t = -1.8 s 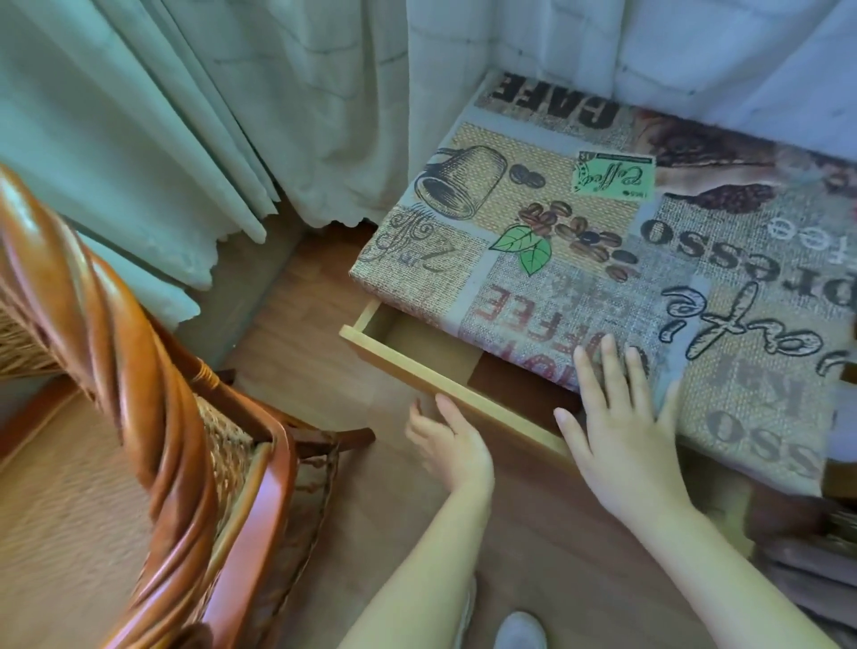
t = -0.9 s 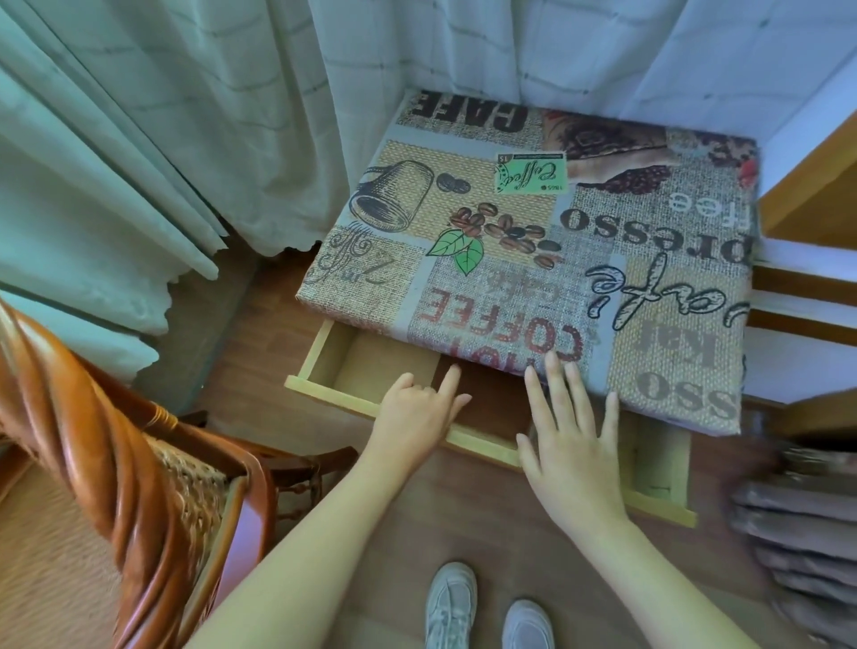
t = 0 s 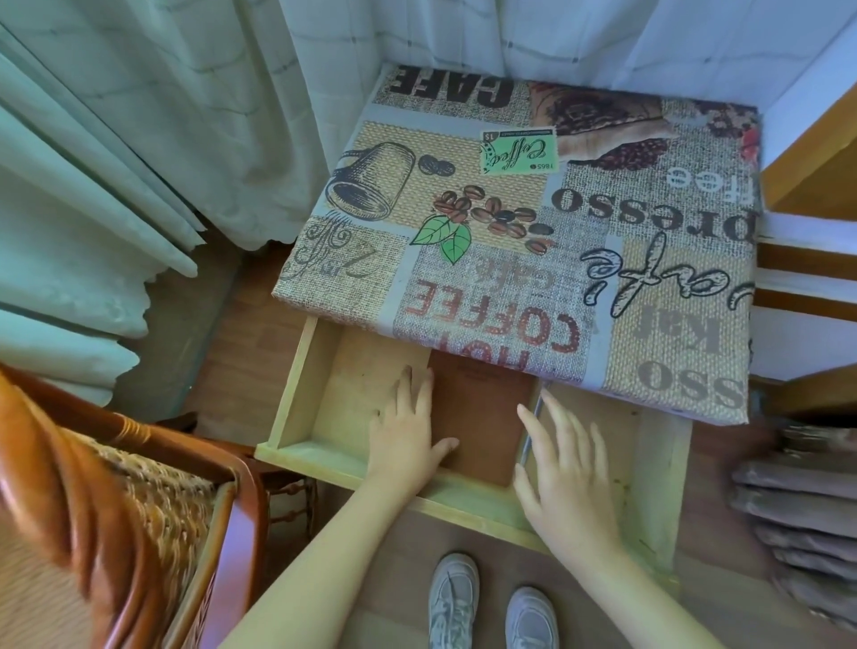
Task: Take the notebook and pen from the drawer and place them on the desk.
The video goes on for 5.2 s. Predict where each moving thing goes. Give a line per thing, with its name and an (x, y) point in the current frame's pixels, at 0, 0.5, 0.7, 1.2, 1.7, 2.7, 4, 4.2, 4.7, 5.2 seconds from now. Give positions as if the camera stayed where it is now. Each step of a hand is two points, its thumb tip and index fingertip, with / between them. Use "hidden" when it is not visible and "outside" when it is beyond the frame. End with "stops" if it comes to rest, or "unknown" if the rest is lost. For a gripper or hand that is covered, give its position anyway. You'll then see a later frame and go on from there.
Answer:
light wooden drawer: (475, 448) (475, 448) (475, 448) (475, 448) (475, 448) (475, 448) (475, 448) (473, 445) (473, 442) (472, 422)
brown notebook with deer emblem: (478, 415) (472, 414) (471, 415) (463, 416) (419, 427) (464, 329) (532, 258) stops
translucent white pen: (529, 426) (531, 407) (531, 407) (533, 409) (500, 410) (552, 347) hidden hidden hidden hidden
left hand: (456, 432)/(425, 364) (460, 419)/(416, 367) (454, 420)/(422, 369) (432, 412)/(422, 367) (383, 426)/(377, 381) (414, 353)/(394, 278) (468, 470)/(462, 401) (463, 538)/(463, 447) (466, 516)/(446, 489) (472, 477)/(483, 446)
right hand: (520, 472)/(524, 411) (508, 424)/(538, 397) (516, 417)/(533, 399) (513, 418)/(532, 399) (475, 425)/(490, 402) (527, 339)/(543, 296) (488, 393)/(499, 325) (483, 394)/(500, 325) (477, 385)/(500, 328) (479, 383)/(499, 331)

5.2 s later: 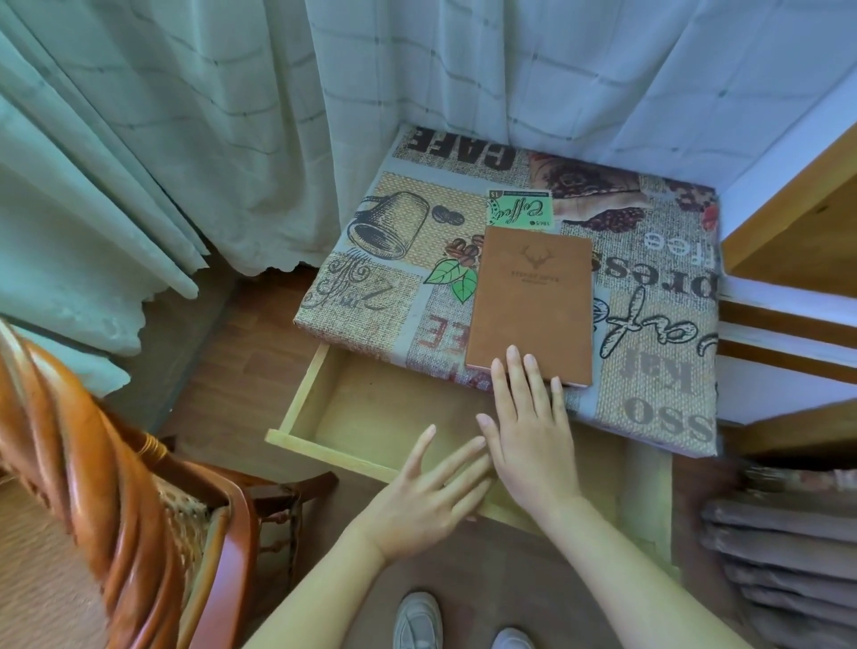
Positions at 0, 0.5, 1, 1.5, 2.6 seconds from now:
light wooden drawer: (475, 448) (484, 410) (495, 407) (502, 407) hidden
left hand: (475, 500)/(485, 471) (491, 401)/(501, 352) (495, 370)/(509, 340) (494, 369)/(509, 339) (513, 305)/(490, 272)
right hand: (486, 411)/(504, 364) (503, 416)/(516, 363) (558, 394)/(531, 352) (546, 399)/(531, 348) (571, 316)/(589, 312)

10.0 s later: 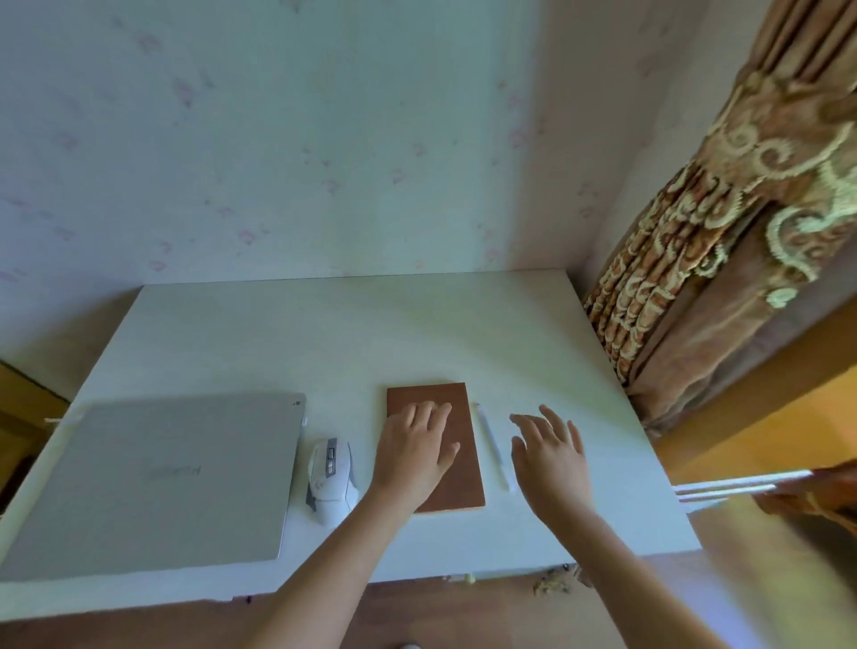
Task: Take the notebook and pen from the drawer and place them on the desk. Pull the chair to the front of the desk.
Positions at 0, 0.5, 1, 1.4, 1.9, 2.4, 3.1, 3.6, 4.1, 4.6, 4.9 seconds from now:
left hand: (454, 448)/(443, 417) (501, 533)/(499, 480) outside outside unknown
right hand: (522, 445)/(517, 427) (632, 562)/(636, 515) outside unknown

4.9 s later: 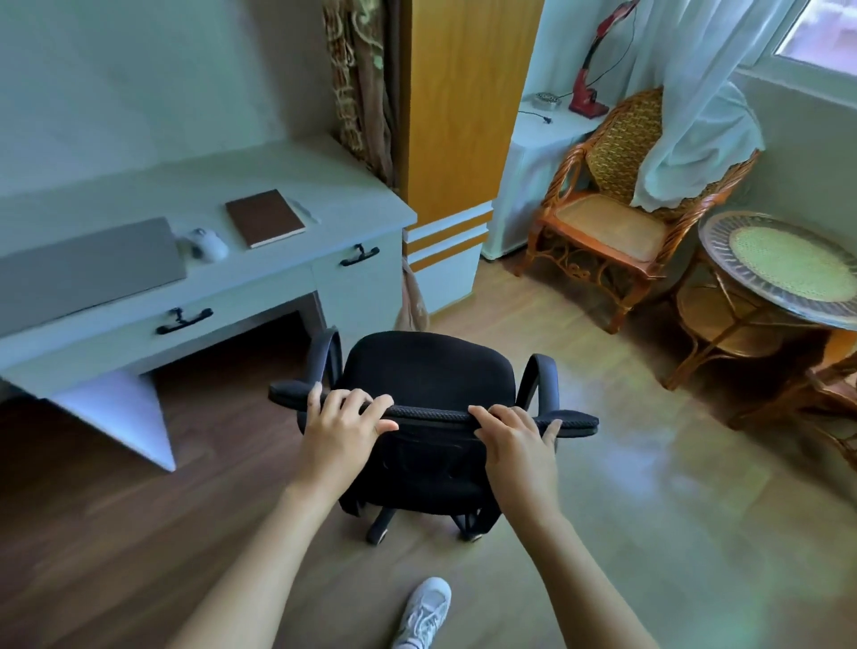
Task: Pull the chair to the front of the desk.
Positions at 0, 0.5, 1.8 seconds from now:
black office chair: (428, 431) (336, 482) (210, 420)
left hand: (391, 418)/(376, 404) (262, 514)/(245, 497) (107, 406)/(89, 388)
right hand: (485, 435)/(474, 413) (377, 481)/(358, 464) (169, 350)/(172, 339)

